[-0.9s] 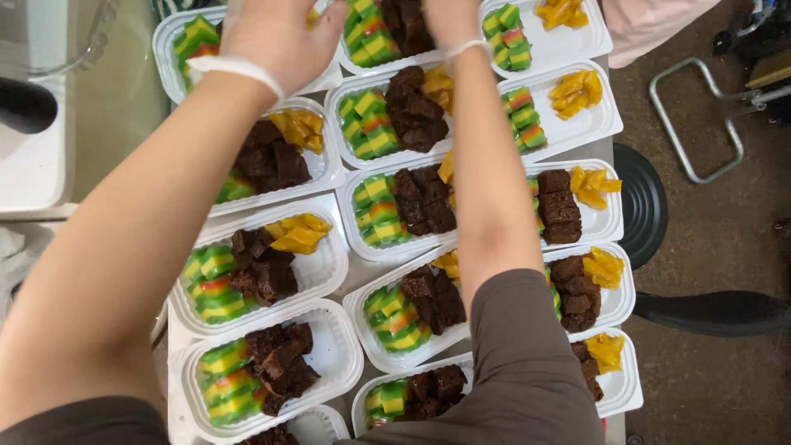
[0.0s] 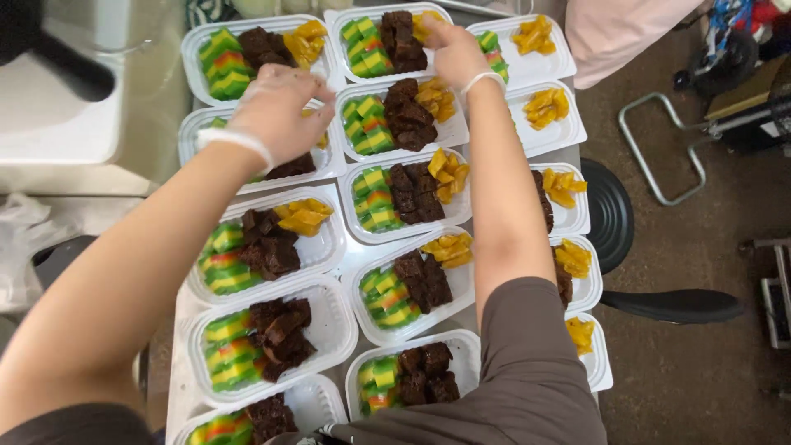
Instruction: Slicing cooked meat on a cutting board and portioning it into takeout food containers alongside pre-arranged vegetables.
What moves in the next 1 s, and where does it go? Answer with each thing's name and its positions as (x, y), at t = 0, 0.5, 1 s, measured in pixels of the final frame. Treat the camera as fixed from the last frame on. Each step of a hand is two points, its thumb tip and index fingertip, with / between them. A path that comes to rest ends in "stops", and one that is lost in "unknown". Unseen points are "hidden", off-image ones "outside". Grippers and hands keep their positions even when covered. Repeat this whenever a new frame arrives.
bunch of yellow food slices: (425, 26) (336, 119) hidden
left hand: (327, 113)/(323, 98) outside outside
right hand: (441, 54)/(422, 21) (137, 369)/(85, 354) outside

